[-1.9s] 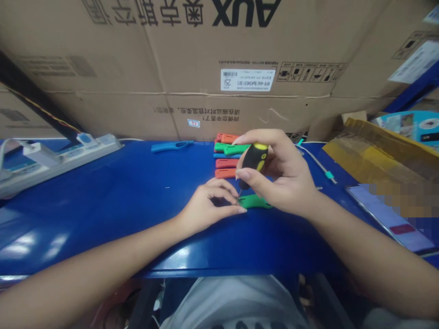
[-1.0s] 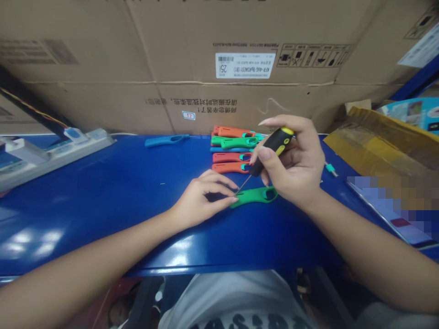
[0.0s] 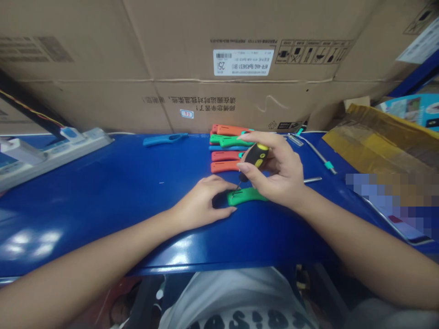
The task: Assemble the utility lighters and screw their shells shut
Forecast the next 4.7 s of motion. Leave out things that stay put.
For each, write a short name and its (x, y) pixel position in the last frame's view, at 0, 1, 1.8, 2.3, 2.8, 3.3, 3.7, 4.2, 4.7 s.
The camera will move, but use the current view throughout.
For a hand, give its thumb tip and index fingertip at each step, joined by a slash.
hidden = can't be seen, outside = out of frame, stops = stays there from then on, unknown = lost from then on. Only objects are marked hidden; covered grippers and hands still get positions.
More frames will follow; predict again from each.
black and yellow screwdriver: (252, 162) (240, 164) (247, 167) (237, 165) (242, 163) (244, 165) (236, 166) (242, 166) (240, 168)
right hand: (239, 169)/(241, 141) (232, 177)/(224, 144) (230, 175)/(225, 151) (248, 154)/(222, 140) (237, 164)/(227, 146) (237, 160)/(229, 145) (244, 160)/(220, 144) (233, 171)/(227, 154) (242, 165)/(225, 148)

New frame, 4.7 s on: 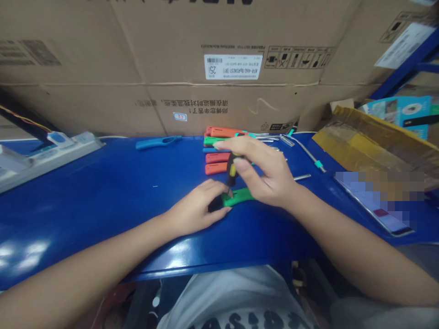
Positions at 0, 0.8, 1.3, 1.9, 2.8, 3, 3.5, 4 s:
black and yellow screwdriver: (232, 170) (229, 170) (238, 170) (230, 167) (231, 173) (234, 167) (223, 184) (299, 119)
green utility lighter: (249, 195) (249, 195) (247, 197) (250, 196) (243, 200) (247, 200) (278, 191) (250, 203)
left hand: (230, 208)/(233, 200) (230, 208)/(235, 199) (230, 209)/(235, 196) (232, 207)/(234, 197) (232, 206)/(234, 196) (234, 207)/(236, 196) (231, 205)/(236, 202) (216, 212)/(224, 193)
right hand: (233, 167)/(217, 151) (233, 163)/(211, 152) (225, 178)/(218, 161) (238, 163)/(213, 149) (220, 183)/(208, 169) (231, 167)/(211, 150) (220, 190)/(201, 178) (292, 127)/(293, 105)

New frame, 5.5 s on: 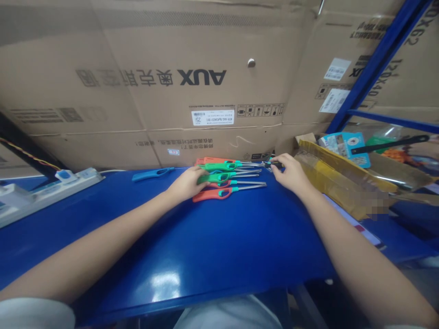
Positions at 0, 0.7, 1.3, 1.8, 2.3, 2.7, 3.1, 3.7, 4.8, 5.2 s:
black and yellow screwdriver: (273, 164) (274, 172) hidden hidden (284, 179) stops
blue lighter shell half: (153, 174) (153, 174) (153, 174) (153, 174) (153, 174) (153, 174) (155, 173) (159, 173) (216, 220) (217, 210)
blue lighter shell half: (153, 175) (153, 175) (153, 175) (153, 175) (153, 175) (153, 175) (155, 175) (158, 175) (215, 223) (210, 210)
left hand: (208, 182)/(209, 177) (235, 191)/(233, 169) (227, 192)/(218, 166) (227, 197)/(218, 169) (227, 195)/(213, 166) (224, 197)/(218, 168) (180, 178)/(182, 173) (162, 177)/(158, 174) (203, 230)/(211, 217) (209, 221)/(213, 200)
right hand: (272, 166)/(268, 163) (271, 180)/(274, 175) (262, 169)/(259, 160) unknown

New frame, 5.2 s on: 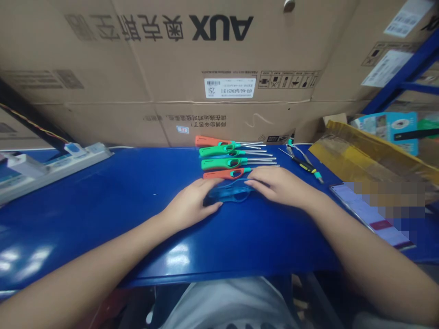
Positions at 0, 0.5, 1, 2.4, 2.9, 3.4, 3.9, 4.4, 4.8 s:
blue lighter shell half: (231, 193) (239, 207) (237, 204) (235, 205) (236, 204) (233, 205) (229, 205) stops
blue lighter shell half: (224, 192) (226, 190) (230, 190) (229, 189) (229, 189) (229, 189) (229, 189) (217, 193) (214, 193)
metal nozzle tube with wires and teal collar: (307, 161) (307, 161) (307, 161) (307, 161) (310, 160) (317, 160) (287, 146) (251, 187) (257, 188)
left hand: (221, 204)/(226, 182) (219, 197)/(221, 186) (224, 200)/(226, 192) (222, 212)/(225, 203) (220, 210)/(221, 201) (218, 211)/(219, 201) (212, 213)/(211, 203) (220, 200)/(220, 189) (217, 197)/(221, 192)
right hand: (247, 187)/(250, 187) (251, 189)/(266, 196) (246, 199)/(262, 199) (307, 156)/(310, 155) (304, 159)/(311, 163) (307, 155)/(311, 157) (286, 152)/(287, 150) (254, 184)/(256, 181) (287, 144)/(293, 141)

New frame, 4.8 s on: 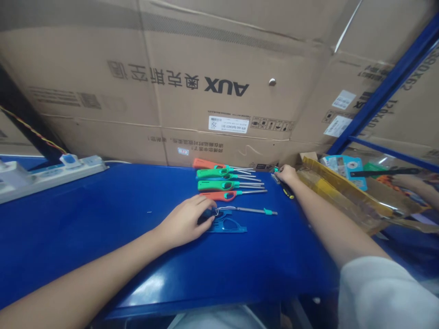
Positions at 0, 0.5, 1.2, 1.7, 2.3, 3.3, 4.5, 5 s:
metal nozzle tube with wires and teal collar: (248, 210) (248, 210) (248, 210) (240, 203) (235, 213) (230, 220) (230, 216) (231, 208)
small teal plastic trigger: (276, 169) (276, 170) (262, 184) (269, 188) stops
left hand: (213, 217)/(216, 212) (212, 217)/(216, 212) (211, 217)/(215, 211) (216, 218)/(218, 195) (228, 219)/(228, 210) (225, 226)/(230, 223) (222, 222)/(230, 221) (224, 227)/(231, 208)
right hand: (274, 172)/(278, 170) (276, 173)/(280, 170) (256, 190)/(256, 189) (239, 205)/(242, 205) (235, 215)/(234, 212) (233, 221)/(232, 218) (234, 220)/(230, 216) (235, 211)/(228, 205)

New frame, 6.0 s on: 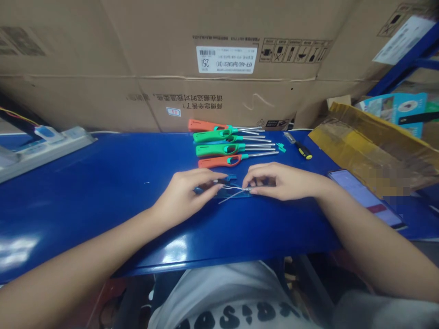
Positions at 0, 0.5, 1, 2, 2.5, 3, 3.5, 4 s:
metal nozzle tube with wires and teal collar: (247, 189) (249, 192) (252, 193) (253, 196) (247, 196) (253, 196) stops
left hand: (222, 187)/(228, 180) (220, 189)/(226, 185) (219, 189)/(225, 186) (220, 192)/(224, 191) (218, 191)/(222, 191) (220, 191)/(222, 190) (221, 194)/(215, 194) (217, 202)/(221, 191)
right hand: (252, 191)/(245, 191) (255, 194)/(246, 195) (256, 194)/(252, 194) (256, 197)/(261, 204) (258, 197)/(262, 206) (255, 198)/(260, 204) (256, 198)/(262, 203) (256, 198)/(258, 201)

